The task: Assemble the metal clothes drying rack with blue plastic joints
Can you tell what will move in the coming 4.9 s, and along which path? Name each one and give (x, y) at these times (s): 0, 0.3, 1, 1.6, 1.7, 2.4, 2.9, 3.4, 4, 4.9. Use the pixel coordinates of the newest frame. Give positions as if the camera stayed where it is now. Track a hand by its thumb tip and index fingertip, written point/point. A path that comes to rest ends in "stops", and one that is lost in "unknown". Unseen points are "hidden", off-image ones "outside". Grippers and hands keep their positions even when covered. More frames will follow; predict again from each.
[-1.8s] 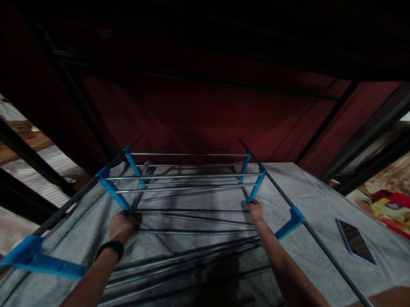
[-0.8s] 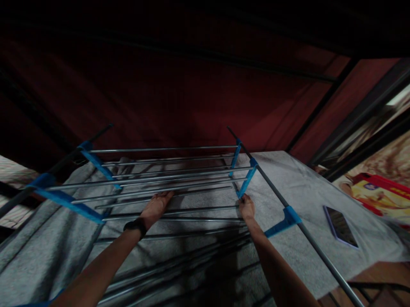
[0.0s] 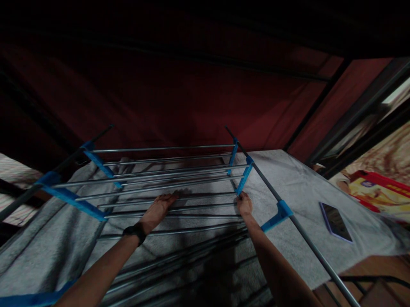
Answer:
silver metal rod: (174, 208) (174, 209) (171, 209) (172, 210) (172, 208) (177, 206) (179, 207) (178, 206) (175, 207) (163, 209)
left hand: (166, 205)/(180, 196) (164, 207)/(179, 198) (163, 212)/(181, 202) (165, 214)/(181, 204) (164, 213)/(181, 202) (168, 212)/(183, 202) (171, 212)/(184, 203) (173, 210)/(183, 203) (169, 212)/(181, 200) (169, 209)/(168, 207)
right hand: (239, 199)/(236, 194) (239, 198)/(236, 194) (239, 199)/(236, 194) (239, 199)/(236, 195) (239, 199)/(237, 194) (239, 201)/(238, 195) (230, 210)/(234, 199) (214, 212)/(210, 209) (221, 212)/(214, 207) (222, 210)/(216, 207)

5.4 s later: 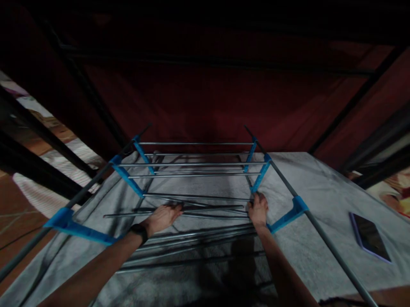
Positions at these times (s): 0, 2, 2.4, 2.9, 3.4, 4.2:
metal rack frame with blue joints: (193, 165) (199, 161) (202, 161) stops
silver metal rod: (179, 209) (194, 192) stops
left hand: (181, 212)/(180, 213) (232, 195)/(240, 190) (240, 193)/(245, 189) (235, 192)/(244, 188) (239, 191)/(246, 188) (239, 191)/(245, 188)
right hand: (250, 203)/(253, 195) (252, 194)/(254, 188) stops

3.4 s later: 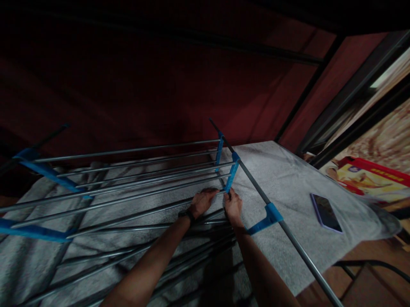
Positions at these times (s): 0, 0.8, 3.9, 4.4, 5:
metal rack frame with blue joints: (147, 180) (148, 180) (151, 178) (160, 174) (152, 174)
silver metal rod: (164, 225) (164, 225) (164, 225) (164, 225) (169, 232)
left hand: (212, 197)/(220, 192) (212, 197)/(219, 192) (71, 238)/(72, 242) (66, 250)/(65, 240) (81, 260)/(83, 246)
right hand: (228, 195)/(228, 189) (227, 196)/(227, 189) (227, 196)/(225, 192) (221, 209)/(223, 201) (205, 227)/(200, 223)

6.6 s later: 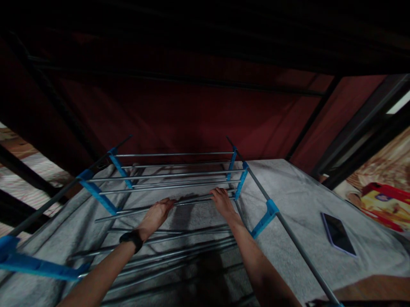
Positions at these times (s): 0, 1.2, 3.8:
left hand: (172, 205)/(178, 202) (168, 204)/(180, 199) (116, 210)/(117, 202)
right hand: (212, 198)/(209, 196) (239, 200)/(240, 190) (114, 212)/(112, 209)

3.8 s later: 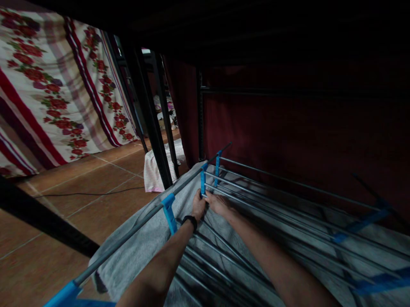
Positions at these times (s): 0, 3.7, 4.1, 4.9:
silver metal rod: (253, 218) (259, 219) stops
right hand: (206, 200)/(204, 196) (285, 244)/(278, 225) (348, 269)/(345, 257) outside/(406, 250)

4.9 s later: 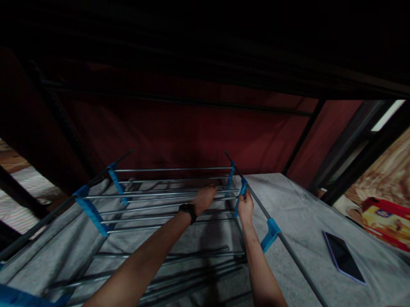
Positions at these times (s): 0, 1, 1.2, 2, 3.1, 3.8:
left hand: (215, 194)/(217, 195) (214, 191)/(218, 191) (213, 192)/(219, 191) (215, 216)/(222, 210) (219, 211)/(229, 207) (218, 214)/(230, 208)
right hand: (241, 195)/(241, 187) (240, 191)/(240, 186) (240, 192)/(240, 186) (239, 212)/(238, 201) stops

